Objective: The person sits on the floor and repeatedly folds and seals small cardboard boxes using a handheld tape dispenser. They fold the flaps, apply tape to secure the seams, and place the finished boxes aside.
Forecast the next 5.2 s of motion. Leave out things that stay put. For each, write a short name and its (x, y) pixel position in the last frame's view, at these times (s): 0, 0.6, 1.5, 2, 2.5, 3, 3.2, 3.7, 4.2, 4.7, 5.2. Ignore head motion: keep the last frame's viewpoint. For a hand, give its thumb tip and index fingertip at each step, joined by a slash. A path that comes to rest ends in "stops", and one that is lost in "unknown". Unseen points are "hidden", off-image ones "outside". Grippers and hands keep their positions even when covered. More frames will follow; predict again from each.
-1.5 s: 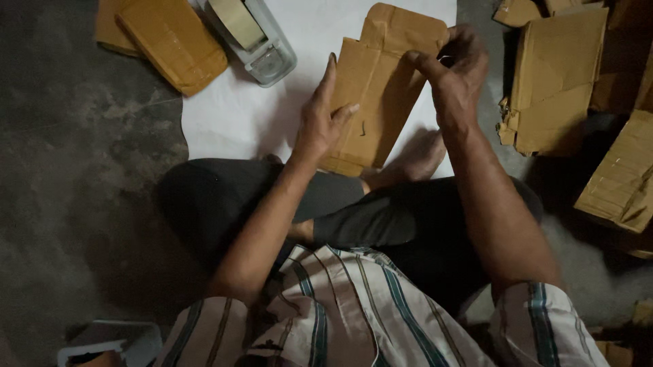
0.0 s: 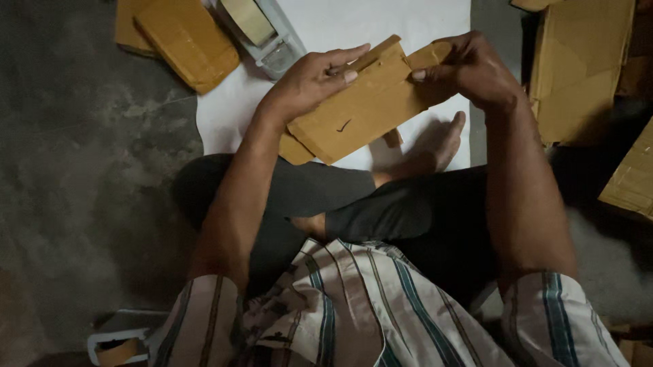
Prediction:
small brown cardboard box with a check mark: (362, 105) (367, 106) (376, 106) (376, 120) (383, 119) (377, 110) (374, 107) (351, 107) (349, 102) (350, 93) (348, 90)
left hand: (357, 79)/(367, 49) (362, 92)/(378, 47) (358, 89)/(365, 60) (350, 75)/(357, 72) (351, 95)/(372, 66) (341, 80)/(359, 65) (321, 71)/(326, 51) (303, 84)/(304, 90) (312, 83)/(313, 89) (312, 85)/(311, 84) (310, 89)/(318, 85)
right hand: (418, 77)/(422, 61) (427, 74)/(439, 55) (413, 78)/(417, 70) (418, 71)/(425, 71) (428, 61)/(433, 63) (428, 55)/(425, 43) (424, 54)/(410, 48) (402, 77)/(400, 71) (402, 73)/(399, 68) (402, 66)/(398, 64) (401, 74)/(399, 70)

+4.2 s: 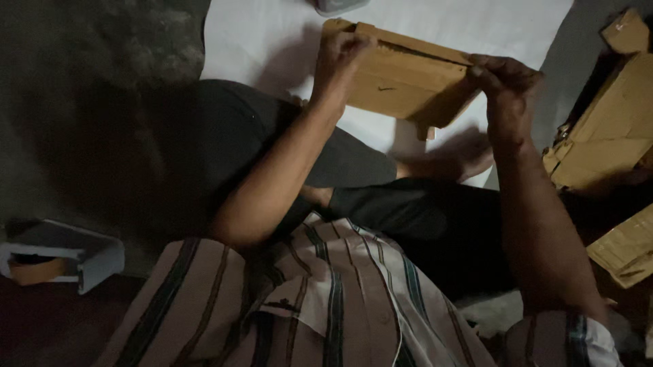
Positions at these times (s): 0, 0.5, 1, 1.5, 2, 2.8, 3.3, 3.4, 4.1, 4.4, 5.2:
small brown cardboard box with a check mark: (403, 77) (405, 68) (405, 64) (410, 62) (418, 47) (411, 50) (408, 49) (410, 50) (410, 53) (413, 54) (398, 66)
left hand: (372, 40)/(366, 46) (366, 42)/(359, 40) (361, 45)/(368, 44) (366, 27)/(369, 46) (364, 24)/(368, 42) (367, 23)/(372, 39) (377, 31)/(380, 36) (381, 33)/(380, 31) (393, 41)/(381, 33) (393, 46)/(374, 33) (389, 61)/(387, 60)
right hand: (474, 68)/(472, 62) (480, 60)/(477, 57) (476, 68)/(475, 64) (472, 67)/(474, 75) (485, 55)/(496, 33) (457, 64)/(488, 29) (436, 72)/(461, 25) (438, 68)/(460, 26) (435, 61)/(460, 34) (429, 62)/(460, 27) (431, 69)/(457, 40)

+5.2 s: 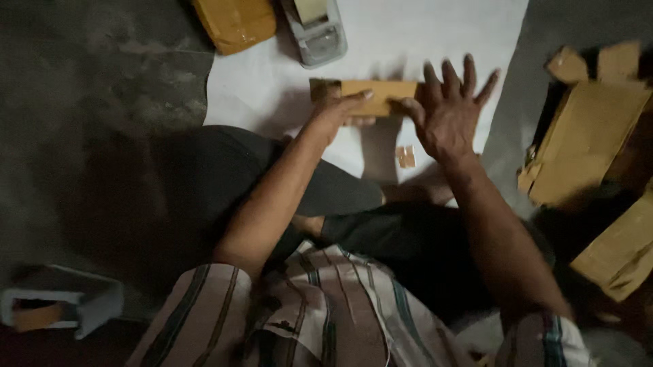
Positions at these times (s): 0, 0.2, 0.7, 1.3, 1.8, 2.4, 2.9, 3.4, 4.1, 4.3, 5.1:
small brown cardboard box with a check mark: (377, 99) (385, 114) (374, 83) (377, 81) (378, 76) (383, 77) (405, 95) (403, 93) (411, 99) (403, 92) (402, 97)
left hand: (369, 94)/(368, 93) (362, 97)/(359, 96) (343, 60)/(342, 66) (343, 50)/(341, 59) (345, 53)/(344, 61) (356, 63)/(354, 68) (382, 94)/(389, 88) (380, 97)/(385, 94) (388, 100)/(386, 103) (376, 94)/(378, 97) (377, 95)/(385, 93)
right hand: (407, 100)/(427, 74) (422, 69)/(430, 69) (327, 7)/(342, 22) (347, 29)/(353, 33) (342, 50)/(344, 56) (402, 92)/(399, 90) (416, 96)/(419, 82) (396, 99)/(444, 58) (397, 105)/(451, 80) (409, 111)/(461, 85) (400, 121)/(419, 86)

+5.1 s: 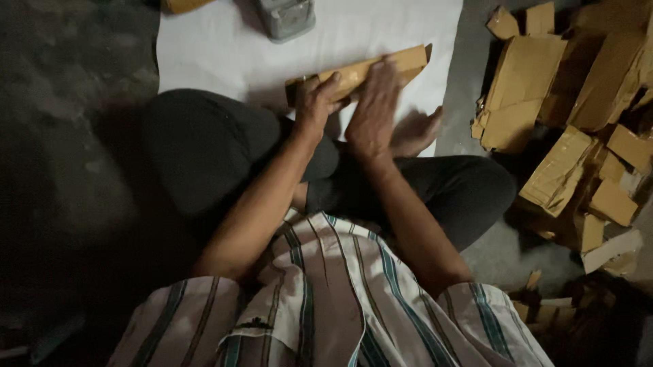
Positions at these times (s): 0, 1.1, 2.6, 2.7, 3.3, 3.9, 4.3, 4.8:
small brown cardboard box with a check mark: (362, 75) (353, 82) (424, 57) (419, 66) (382, 72) (379, 59) (376, 54) (373, 65)
left hand: (336, 73)/(343, 70) (322, 70)/(320, 73) (416, 52)/(402, 5) (416, 46)/(393, 1) (381, 59)/(353, 60) (344, 51)/(338, 52) (341, 44)/(336, 47) (337, 46)/(330, 33)
right hand: (362, 102)/(380, 65) (417, 81)/(412, 73) (444, 75)/(433, 38) (438, 82)/(423, 45) (404, 69)/(394, 46) (375, 79)/(393, 32) (369, 80)/(385, 33) outside

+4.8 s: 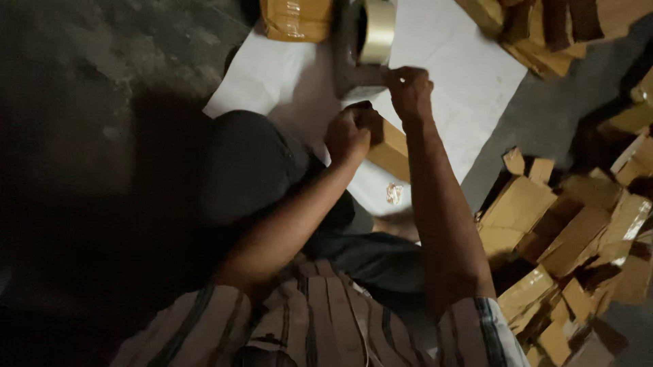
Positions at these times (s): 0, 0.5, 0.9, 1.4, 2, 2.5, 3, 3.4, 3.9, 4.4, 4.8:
small brown cardboard box with a check mark: (389, 146) (394, 177) (394, 141) (411, 116) (406, 145) (404, 196) (427, 185) (421, 187) (422, 187) (431, 167) (420, 175)
left hand: (365, 119)/(364, 107) (376, 127)/(365, 124) (369, 97)/(354, 94) (370, 102)/(363, 96) (367, 115)/(361, 116) (364, 152)/(355, 143) (400, 175)/(391, 164) (388, 168)/(387, 159) (388, 168)/(385, 174) (404, 191)/(402, 183) (393, 178)/(381, 180)
right hand: (387, 75)/(390, 84) (380, 36)/(388, 40) (373, 58)/(379, 75) (373, 90)/(372, 98) (373, 96)/(374, 109) (384, 120)/(387, 129) (449, 190)/(466, 176) (479, 230)/(481, 216) (498, 239)/(492, 225) (501, 240)/(494, 227) (493, 233)/(490, 219)

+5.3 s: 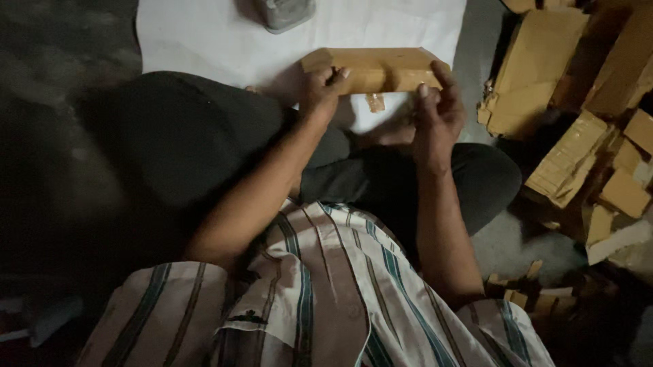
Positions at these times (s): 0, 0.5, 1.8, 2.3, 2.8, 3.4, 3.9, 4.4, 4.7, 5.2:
small brown cardboard box with a check mark: (377, 70) (381, 69) (373, 56) (372, 62) (373, 60) (374, 75) (380, 88) (384, 87) (384, 88) (383, 82)
left hand: (348, 67)/(343, 82) (349, 67)/(347, 80) (351, 73)/(348, 72) (349, 74)/(348, 74) (341, 71)/(342, 68) (343, 73)/(343, 72) (341, 72)/(347, 75) (354, 68)/(356, 75) (355, 67)/(356, 76) (352, 67)/(355, 68)
right hand: (424, 89)/(436, 65) (365, 85)/(364, 63) (368, 73)/(398, 55) (364, 82)/(422, 71) (344, 109)/(352, 66) (356, 94)/(363, 62) (347, 104)/(354, 76) (343, 99)/(362, 70) (344, 86)/(364, 74) (362, 107)/(389, 50)

